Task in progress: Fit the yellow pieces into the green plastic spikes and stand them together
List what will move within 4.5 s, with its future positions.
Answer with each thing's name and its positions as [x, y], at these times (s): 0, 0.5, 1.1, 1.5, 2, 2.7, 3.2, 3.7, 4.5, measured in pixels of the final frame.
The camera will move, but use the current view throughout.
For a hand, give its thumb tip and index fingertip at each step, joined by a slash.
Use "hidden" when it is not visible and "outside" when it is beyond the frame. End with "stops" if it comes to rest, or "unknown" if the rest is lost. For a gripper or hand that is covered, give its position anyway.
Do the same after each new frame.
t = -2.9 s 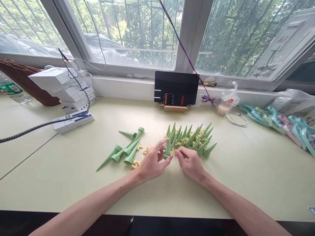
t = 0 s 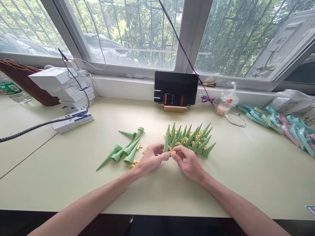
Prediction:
left hand: [173, 152]/[172, 153] [173, 155]/[172, 156] [172, 154]/[172, 154] [172, 154]/[172, 155] [173, 156]/[173, 156] [173, 156]/[173, 158] [173, 156]/[172, 160] [173, 156]/[174, 159] [169, 150]/[169, 152]
right hand: [173, 154]/[172, 156] [173, 154]/[174, 162] [173, 154]/[173, 158] [173, 154]/[173, 159] [175, 154]/[179, 163] [175, 152]/[180, 164] [175, 152]/[180, 164] [174, 152]/[180, 164] [179, 145]/[181, 159]

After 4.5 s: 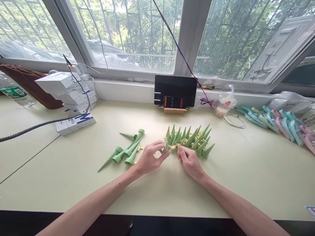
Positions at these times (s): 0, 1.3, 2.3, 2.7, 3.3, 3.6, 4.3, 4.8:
green plastic spike: [166, 148] [162, 142] stops
green plastic spike: [130, 136] [130, 136] [131, 135] [130, 135] [168, 144] [171, 150] stops
left hand: [170, 151]/[169, 154] [161, 145]/[162, 140] [137, 135]/[135, 136] [135, 133]/[134, 136] [164, 154]/[174, 152] [168, 160]/[170, 155] [171, 163]/[171, 152] [170, 161]/[172, 151]
right hand: [179, 147]/[181, 160] [173, 153]/[176, 165] [172, 154]/[178, 165] [172, 154]/[178, 165] [175, 154]/[170, 158] [173, 158]/[169, 157] [168, 163]/[172, 155] [169, 160]/[173, 153]

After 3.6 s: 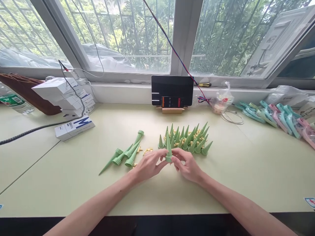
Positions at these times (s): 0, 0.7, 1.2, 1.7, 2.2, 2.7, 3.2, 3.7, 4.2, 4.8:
green plastic spike: [169, 150] [168, 152] [169, 151] [169, 152] [157, 141] [146, 131] [150, 135] [152, 136] [150, 134] [156, 139]
yellow plastic valve piece: hidden hidden hidden hidden hidden hidden [154, 156] hidden hidden [168, 155]
left hand: [167, 160]/[169, 155] [170, 162]/[170, 151] [170, 161]/[171, 150] [170, 160]/[171, 153] [161, 149]/[161, 144] [153, 139]/[151, 133] [157, 143]/[155, 138] [157, 144]/[157, 139] [157, 142]/[155, 137] [162, 149]/[161, 144]
right hand: [172, 157]/[168, 156] [167, 162]/[171, 155] [169, 160]/[172, 153] [169, 159]/[170, 152] [169, 158]/[168, 157] [158, 157]/[155, 156] [155, 158]/[152, 155] [154, 157]/[152, 152] unknown

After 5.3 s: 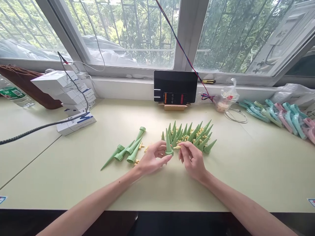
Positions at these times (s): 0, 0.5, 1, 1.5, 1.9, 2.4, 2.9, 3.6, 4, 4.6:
right hand: [182, 147]/[178, 148] [180, 148]/[176, 149] [178, 149]/[176, 149] [177, 149]/[175, 144] [177, 149]/[174, 145] [176, 150]/[173, 148] [176, 149]/[178, 158] [177, 149]/[176, 151] [177, 150]/[176, 149] [178, 148]/[184, 158]

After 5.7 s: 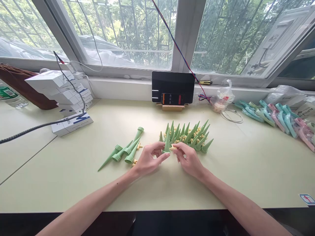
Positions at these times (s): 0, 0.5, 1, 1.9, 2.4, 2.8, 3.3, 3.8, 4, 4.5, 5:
green plastic spike: [167, 144] [169, 146] [169, 144] [168, 143] [170, 148] [170, 151] [168, 143] [168, 143] stops
right hand: [175, 149]/[172, 149] [176, 149]/[176, 158] [175, 148]/[175, 154] [173, 153]/[171, 153] [175, 150]/[178, 159] [175, 149]/[177, 157] [174, 150]/[174, 148] [176, 150]/[172, 151] [176, 150]/[174, 154] [174, 148]/[177, 158] [175, 146]/[178, 157]

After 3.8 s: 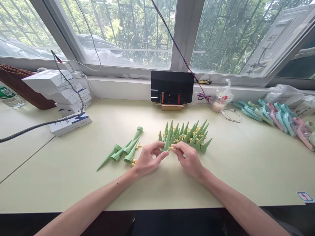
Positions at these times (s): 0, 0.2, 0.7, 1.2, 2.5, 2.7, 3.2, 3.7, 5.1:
green plastic spike: [167, 143] [167, 144] [169, 146] [169, 144] [170, 150] [170, 150] [167, 143] stops
right hand: [175, 149]/[171, 151] [175, 149]/[173, 153] [173, 148]/[176, 157] [174, 145]/[177, 156] [173, 147]/[179, 161] [174, 147]/[180, 160] [173, 150]/[172, 148] [174, 151]/[173, 156] [175, 151]/[173, 154]

